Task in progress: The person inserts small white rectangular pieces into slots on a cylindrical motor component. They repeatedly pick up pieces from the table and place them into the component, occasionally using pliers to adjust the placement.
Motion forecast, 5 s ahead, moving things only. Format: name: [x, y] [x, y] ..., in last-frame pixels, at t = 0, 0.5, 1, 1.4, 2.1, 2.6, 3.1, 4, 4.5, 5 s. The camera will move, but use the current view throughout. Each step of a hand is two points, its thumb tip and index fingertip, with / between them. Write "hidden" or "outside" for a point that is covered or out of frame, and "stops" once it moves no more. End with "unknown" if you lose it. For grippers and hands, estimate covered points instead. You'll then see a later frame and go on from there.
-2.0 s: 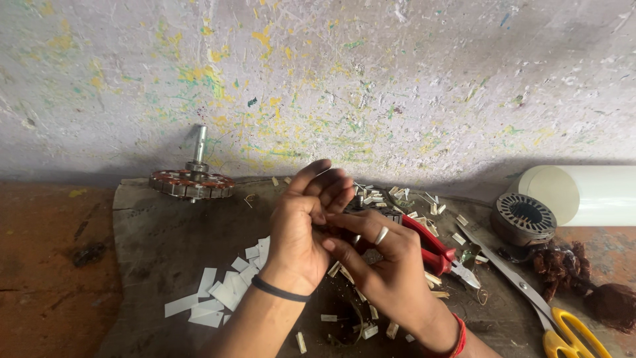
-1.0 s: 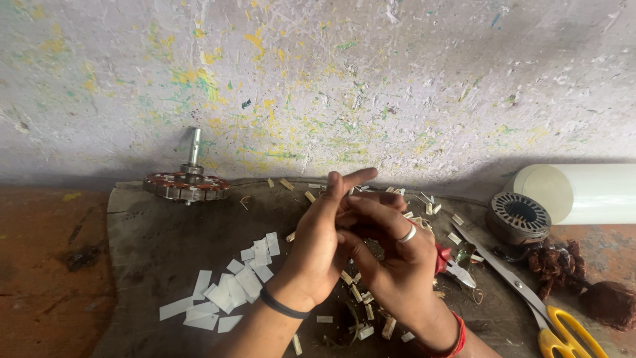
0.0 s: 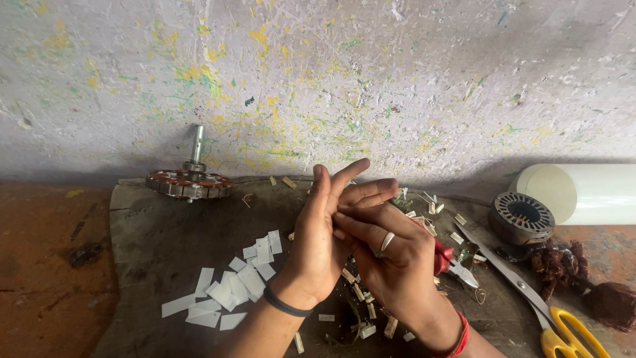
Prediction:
thin copper wire strand: hidden hidden hidden hidden [375, 196] [360, 203] [360, 196] [380, 197] [358, 187] [368, 189]
left hand: [312, 168]/[369, 163] [296, 168]/[359, 151] [292, 170]/[316, 191] [328, 171]/[334, 161] [366, 193]/[369, 181] [355, 187]/[356, 181] [353, 188]/[349, 175] [378, 205]/[377, 198] [352, 186]/[352, 172] [358, 189]/[361, 174]
right hand: [343, 238]/[342, 216] [336, 238]/[341, 223] [384, 203]/[390, 191] [381, 203]/[385, 194] [391, 200]/[389, 181] [375, 220]/[368, 222] [388, 204]/[378, 190] [396, 197]/[402, 188] [417, 190]/[395, 178] [382, 202]/[375, 190]

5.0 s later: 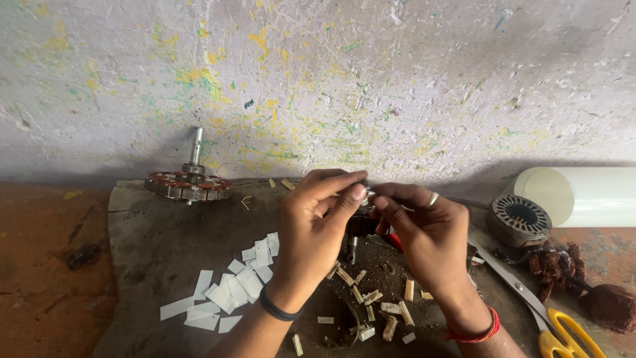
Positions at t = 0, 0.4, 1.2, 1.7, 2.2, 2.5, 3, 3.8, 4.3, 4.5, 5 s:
thin copper wire strand: [369, 191] [365, 200] [385, 207] [389, 208] [385, 210] [383, 207] [358, 199] [379, 211] [379, 210] [371, 212] [346, 226]
left hand: [359, 190]/[362, 176] [363, 200]/[362, 188] [377, 212]/[377, 206] [378, 212]/[375, 206] [377, 210]/[372, 202] [374, 214]/[368, 205] [354, 190]/[350, 189] [368, 218]/[373, 202] [369, 218]/[373, 202] [363, 221]/[367, 205] [329, 231]/[343, 214]
right hand: [382, 203]/[376, 191] [378, 210]/[375, 206] [397, 202]/[395, 197] [404, 202]/[400, 199] [379, 211]/[383, 211] [390, 206]/[389, 201] [368, 224]/[366, 208] [374, 208]/[375, 196] [375, 210]/[377, 197] [375, 203]/[378, 188] [378, 231]/[377, 225]

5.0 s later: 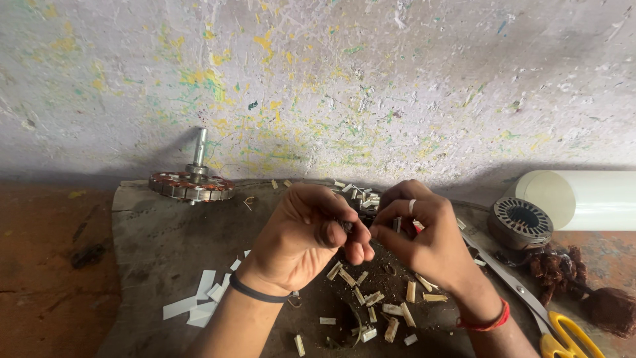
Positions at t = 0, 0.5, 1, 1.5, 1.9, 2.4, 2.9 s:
thin copper wire strand: [349, 227] [359, 225] [370, 223] hidden hidden hidden hidden
left hand: [332, 232]/[346, 215] [287, 266]/[302, 266] [293, 284]/[307, 286] [282, 159]/[284, 144] [176, 137]/[169, 129] [268, 146]/[265, 139] [295, 157]/[296, 151]
right hand: [380, 233]/[379, 226] [348, 256]/[349, 244] [392, 197]/[387, 195] [349, 294]/[339, 275] [361, 266]/[348, 224] [371, 211]/[369, 209] [386, 294]/[355, 289]

